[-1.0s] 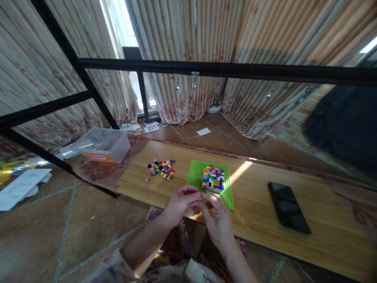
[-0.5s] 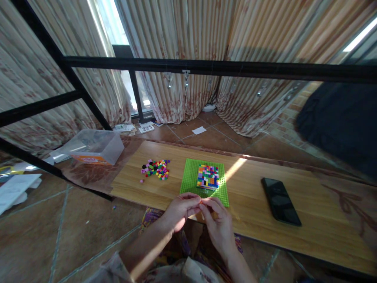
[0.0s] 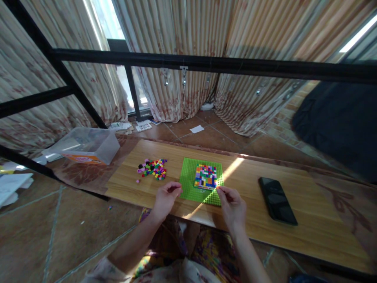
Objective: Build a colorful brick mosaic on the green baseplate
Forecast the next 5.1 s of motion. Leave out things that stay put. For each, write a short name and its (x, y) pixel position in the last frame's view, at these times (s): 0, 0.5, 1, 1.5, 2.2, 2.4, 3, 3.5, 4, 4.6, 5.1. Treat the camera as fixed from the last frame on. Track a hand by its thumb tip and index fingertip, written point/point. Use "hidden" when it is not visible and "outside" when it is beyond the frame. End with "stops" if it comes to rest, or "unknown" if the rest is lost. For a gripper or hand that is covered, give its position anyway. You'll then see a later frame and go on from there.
small red brick: hidden hidden hidden (223, 196) (212, 194) (211, 196) (216, 180) (213, 177) (216, 179) hidden hidden
left hand: (183, 190)/(181, 187) (177, 188)/(178, 187) (177, 189)/(178, 187) (179, 188)/(179, 186) (216, 197)/(213, 190) (214, 197)/(211, 190) (207, 193)/(209, 182) (211, 193)/(217, 181) (213, 193)/(217, 180) (215, 193)/(218, 179) (183, 189)/(185, 181)
right hand: (219, 190)/(218, 190) (217, 186)/(218, 190) (216, 185)/(216, 190) (216, 187)/(218, 188) (217, 202)/(210, 195) (215, 201)/(210, 196) (218, 181)/(215, 180) (215, 177)/(213, 177) (215, 176)/(217, 173) unknown

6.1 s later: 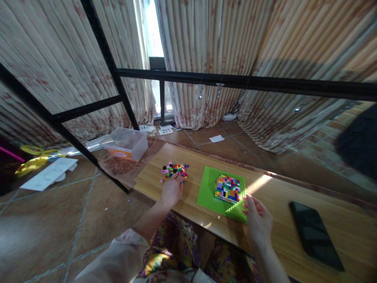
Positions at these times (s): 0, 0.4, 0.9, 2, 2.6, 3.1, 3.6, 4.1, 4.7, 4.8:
small green brick: hidden (186, 185) (221, 213) (229, 212) (235, 192) (238, 193) hidden hidden hidden hidden
left hand: (181, 184)/(184, 182) (185, 187)/(187, 186) (216, 212)/(218, 211) (228, 219)/(233, 222) (230, 206)/(235, 195) (234, 207)/(239, 194) (235, 208)/(238, 192) (229, 204)/(231, 196) (234, 198)/(236, 198) (234, 196)/(237, 196)
right hand: (248, 197)/(244, 198) (246, 203)/(244, 201) (220, 215)/(217, 211) (234, 219)/(228, 212) (240, 194)/(236, 191) (242, 195)/(240, 190) (238, 190)/(238, 188) (239, 189)/(238, 188) (246, 206)/(243, 203) (247, 207)/(244, 203)

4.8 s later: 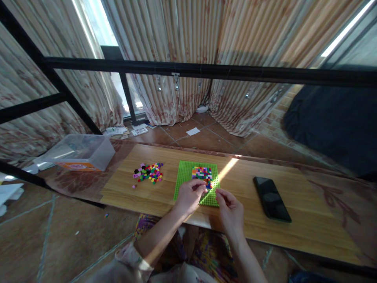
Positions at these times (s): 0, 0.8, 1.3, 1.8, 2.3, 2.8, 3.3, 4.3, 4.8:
small pink brick: (133, 186) (133, 186) (133, 186) (133, 186) (133, 186) (133, 186) (155, 187) (204, 187) hidden
left hand: (206, 187)/(208, 186) (210, 184)/(212, 185) (206, 185)/(209, 182) (207, 189)/(212, 185) (208, 191)/(211, 189) (200, 194)/(204, 184) (134, 192)/(135, 188) (203, 188)/(208, 188) (208, 185)/(211, 187)

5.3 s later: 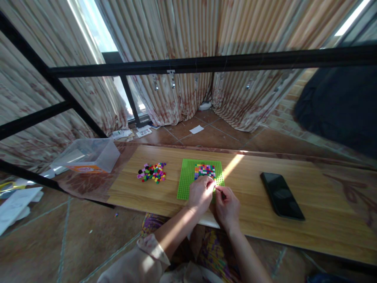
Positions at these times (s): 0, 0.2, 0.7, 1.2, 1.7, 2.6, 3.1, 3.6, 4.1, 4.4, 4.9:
small green brick: hidden hidden hidden hidden hidden (168, 185) (188, 205) (210, 194) (209, 176) (209, 175) hidden
small red brick: hidden hidden hidden hidden hidden hidden hidden (185, 203) (168, 193) stops
left hand: (214, 182)/(214, 185) (214, 184)/(216, 187) (213, 190)/(216, 187) (212, 190)/(214, 183) (161, 192)/(163, 187) (165, 190)/(168, 187) (187, 208)/(191, 211) (183, 204)/(186, 207) (168, 195)/(171, 194) stops
right hand: (218, 191)/(214, 189) (218, 190)/(214, 189) (217, 190)/(214, 189) (217, 192)/(214, 190) (217, 193)/(217, 191) (215, 195)/(215, 191) (190, 209)/(188, 206) (210, 196)/(210, 195) (209, 178)/(211, 178) (209, 177)/(211, 177) (210, 176)/(214, 173)

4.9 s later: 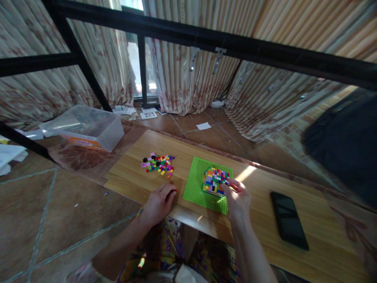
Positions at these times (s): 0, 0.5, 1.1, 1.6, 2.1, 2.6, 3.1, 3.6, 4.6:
small red brick: (176, 190) (177, 191) (202, 220) (214, 220) (226, 189) (222, 184) hidden hidden hidden
left hand: (174, 194)/(178, 192) (176, 195)/(179, 191) (202, 225)/(204, 210) (199, 224)/(202, 215) (169, 189)/(171, 187) (169, 189)/(172, 188) (169, 190)/(172, 188) (167, 190)/(171, 187) (202, 217)/(206, 207)
right hand: (223, 183)/(226, 180) (228, 189)/(232, 185) (205, 226)/(202, 223) (216, 223)/(212, 222) (226, 193)/(225, 192) (224, 186)/(225, 187) (222, 184)/(226, 185) (232, 188)/(234, 189) (209, 218)/(204, 215)

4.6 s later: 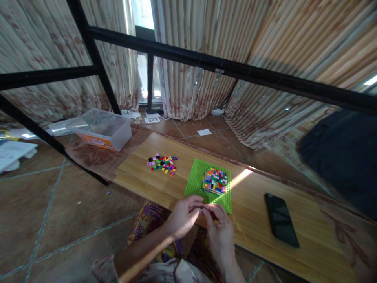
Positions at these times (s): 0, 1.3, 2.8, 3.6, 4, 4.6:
small orange brick: hidden hidden (202, 202) (209, 205) (220, 189) hidden
left hand: (201, 210)/(205, 202) (171, 176)/(171, 175) (204, 204)/(204, 205) (208, 206)/(204, 213) (203, 206)/(201, 211) (201, 208)/(200, 211)
right hand: (207, 210)/(203, 209) (221, 186)/(225, 186) (204, 207)/(202, 203) (214, 205)/(210, 201) (222, 191)/(221, 189) (221, 187)/(224, 190)

